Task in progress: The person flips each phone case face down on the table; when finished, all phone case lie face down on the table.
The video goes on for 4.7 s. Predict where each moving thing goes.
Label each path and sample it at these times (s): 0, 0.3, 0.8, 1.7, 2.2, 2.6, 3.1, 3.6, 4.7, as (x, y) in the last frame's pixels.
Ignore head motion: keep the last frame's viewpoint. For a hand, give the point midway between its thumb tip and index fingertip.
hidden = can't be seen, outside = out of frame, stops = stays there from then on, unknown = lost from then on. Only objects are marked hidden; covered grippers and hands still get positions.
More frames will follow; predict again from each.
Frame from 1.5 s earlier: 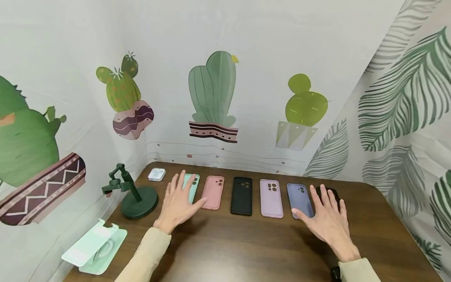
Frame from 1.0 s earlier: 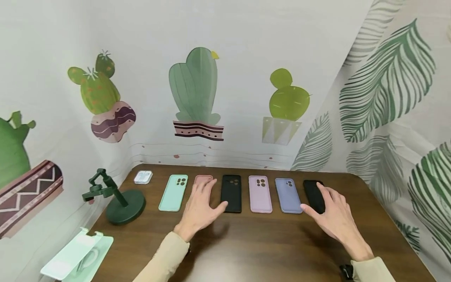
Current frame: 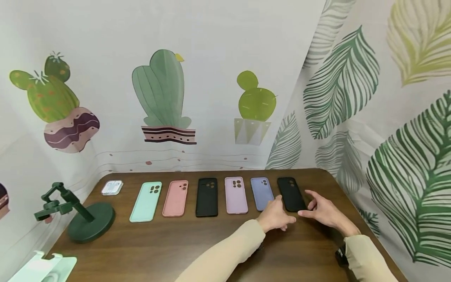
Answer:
left hand: (289, 208) (291, 207) (289, 206) (303, 203) (302, 204) (295, 194) (295, 190) (292, 190) (295, 209)

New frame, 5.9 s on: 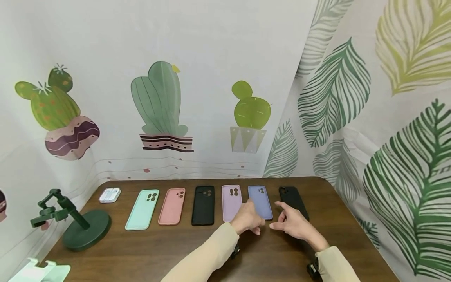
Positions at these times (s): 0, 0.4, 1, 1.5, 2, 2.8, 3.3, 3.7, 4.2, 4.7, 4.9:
left hand: (260, 217) (262, 219) (257, 212) (261, 210) (271, 210) (264, 205) (259, 198) (256, 202) (259, 211) stops
right hand: (274, 215) (272, 215) (272, 213) (273, 211) (268, 208) (265, 214) (265, 214) (267, 215) (270, 215) stops

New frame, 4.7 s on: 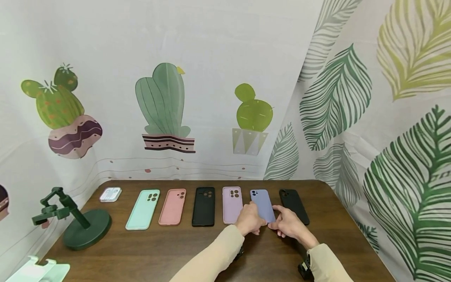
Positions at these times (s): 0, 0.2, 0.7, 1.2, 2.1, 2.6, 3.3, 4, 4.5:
left hand: (260, 216) (261, 216) (261, 216) (248, 216) (231, 223) (229, 221) (231, 223) (239, 215) (236, 214)
right hand: (272, 218) (273, 218) (273, 217) (265, 216) (242, 217) (240, 217) (241, 216) (239, 213) (237, 217)

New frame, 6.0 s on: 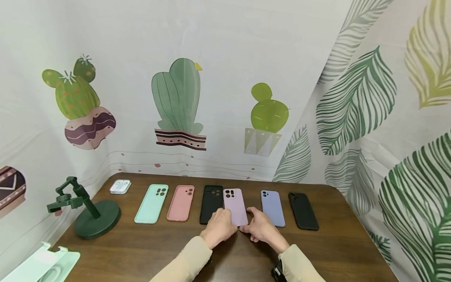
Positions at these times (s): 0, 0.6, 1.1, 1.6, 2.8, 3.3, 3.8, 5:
left hand: (232, 228) (237, 226) (223, 218) (206, 221) (213, 219) (216, 219) (214, 216) (207, 203)
right hand: (245, 220) (248, 221) (244, 220) (218, 218) (220, 215) (218, 214) (215, 215) (213, 220)

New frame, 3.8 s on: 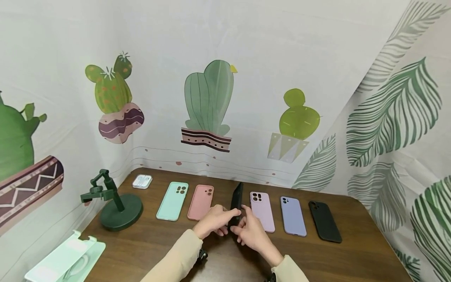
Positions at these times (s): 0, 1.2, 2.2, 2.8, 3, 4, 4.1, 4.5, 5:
left hand: (237, 219) (230, 205) (224, 216) (225, 217) (224, 216) (193, 213) (193, 216) (194, 220) (196, 220)
right hand: (237, 217) (234, 222) (237, 220) (238, 220) (239, 218) (205, 218) stops

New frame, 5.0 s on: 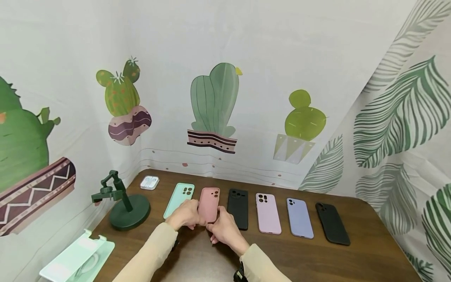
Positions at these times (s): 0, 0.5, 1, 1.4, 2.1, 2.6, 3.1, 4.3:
left hand: (202, 220) (210, 218) (210, 220) (213, 218) (208, 208) (203, 205) (201, 204) (202, 215)

